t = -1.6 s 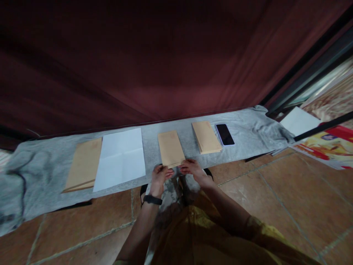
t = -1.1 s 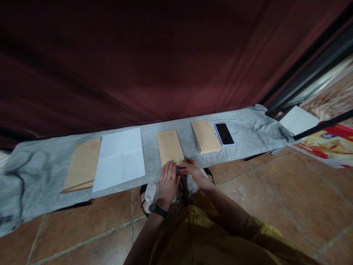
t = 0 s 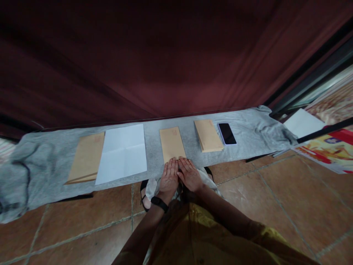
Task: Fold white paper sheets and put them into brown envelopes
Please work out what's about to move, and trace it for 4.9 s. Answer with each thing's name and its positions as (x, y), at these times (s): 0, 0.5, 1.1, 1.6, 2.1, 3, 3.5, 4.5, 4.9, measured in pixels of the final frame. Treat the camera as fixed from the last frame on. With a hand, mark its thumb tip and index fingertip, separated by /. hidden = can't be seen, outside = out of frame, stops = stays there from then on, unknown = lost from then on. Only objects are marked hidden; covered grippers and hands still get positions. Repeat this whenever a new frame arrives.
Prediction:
left hand: (175, 175)/(178, 161) (175, 176)/(171, 163) (169, 178)/(170, 163) (169, 177)/(171, 164) (171, 177)/(170, 164) (174, 176)/(176, 163) (173, 175)/(175, 162) (176, 176)/(179, 162) (176, 176)/(179, 162)
right hand: (178, 173)/(178, 161) (182, 172)/(181, 160) (177, 174)/(178, 161) (171, 176)/(172, 163) (180, 174)/(180, 161) (180, 173)/(182, 161) (175, 174)/(175, 162) (183, 173)/(179, 162) (177, 173)/(174, 161)

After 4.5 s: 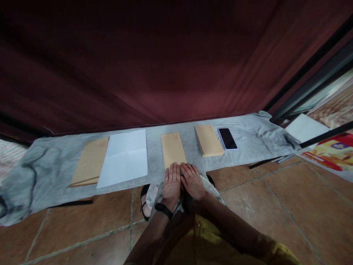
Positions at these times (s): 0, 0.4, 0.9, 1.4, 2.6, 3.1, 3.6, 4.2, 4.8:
left hand: (176, 180)/(179, 166) (177, 181)/(180, 166) (172, 181)/(175, 166) (171, 182)/(169, 169) (171, 167)/(165, 164) (173, 166)/(170, 168) (173, 167)/(171, 168) (175, 168)/(173, 168) (179, 168)/(178, 168)
right hand: (183, 177)/(180, 166) (177, 177)/(175, 165) (179, 177)/(178, 166) (184, 176)/(183, 164) (185, 175)/(182, 164) (185, 174)/(183, 164) (186, 172)/(184, 162) (187, 166)/(185, 164) (184, 166)/(183, 168)

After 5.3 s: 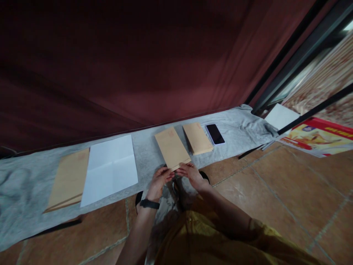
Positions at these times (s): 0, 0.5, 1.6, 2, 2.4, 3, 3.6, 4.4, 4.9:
brown envelope: (173, 148) (191, 137) (199, 137) stops
left hand: (173, 169)/(171, 169) (170, 169)/(168, 170) (170, 170)/(168, 170) (170, 170)/(168, 170) (170, 170)/(168, 170) (171, 170)/(169, 171) (190, 169)/(192, 163) (202, 164)/(202, 151) (201, 164)/(200, 152)
right hand: (180, 164)/(181, 167) (196, 152)/(199, 154) (204, 148)/(203, 150) (204, 148)/(202, 152) stops

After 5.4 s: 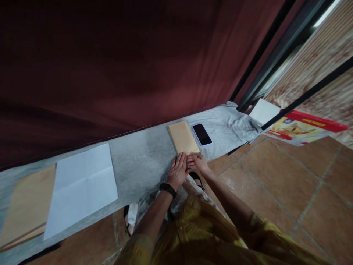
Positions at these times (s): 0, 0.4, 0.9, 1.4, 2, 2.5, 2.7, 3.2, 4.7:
right hand: (190, 154)/(188, 159) (190, 164)/(187, 156) (189, 164)/(187, 155) (193, 162)/(192, 152) stops

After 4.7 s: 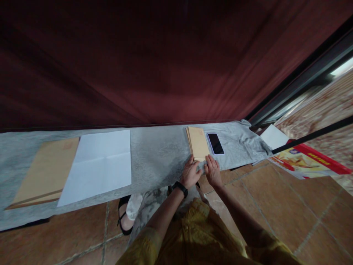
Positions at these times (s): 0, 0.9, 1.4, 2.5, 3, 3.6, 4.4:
left hand: (200, 171)/(202, 164) (202, 175)/(204, 162) (199, 177)/(204, 164) (197, 177)/(200, 164) (176, 179)/(172, 164) (89, 194)/(62, 195) (93, 192)/(65, 193)
right hand: (206, 166)/(206, 157) (206, 166)/(206, 157) (205, 166)/(206, 157) (204, 168)/(205, 157) (194, 174)/(192, 162) (145, 179)/(140, 176) (131, 183)/(127, 179)

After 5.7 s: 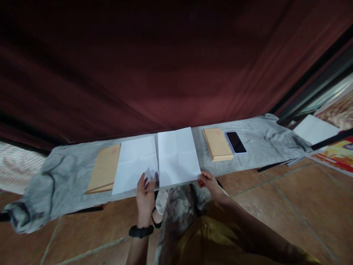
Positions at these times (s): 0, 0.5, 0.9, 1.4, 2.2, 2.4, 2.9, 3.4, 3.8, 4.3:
creased white paper sheet: (178, 156) (188, 158) (186, 160) (185, 156) stops
left hand: (152, 180)/(145, 174) (177, 174)/(176, 166) (192, 170)/(189, 160) (193, 167)/(190, 157) (195, 168)/(191, 159) (197, 167)/(193, 157) (196, 167)/(191, 158) (193, 169)/(193, 158) (192, 168)/(191, 157) (185, 166)/(178, 158)
right hand: (199, 175)/(197, 176) (206, 176)/(205, 178) (207, 177)/(207, 177) (204, 175)/(204, 175) (206, 175)/(205, 175) (209, 174)/(208, 173) (208, 175)/(207, 173) (192, 164)/(188, 157) (191, 163)/(188, 156) (197, 165)/(195, 157)

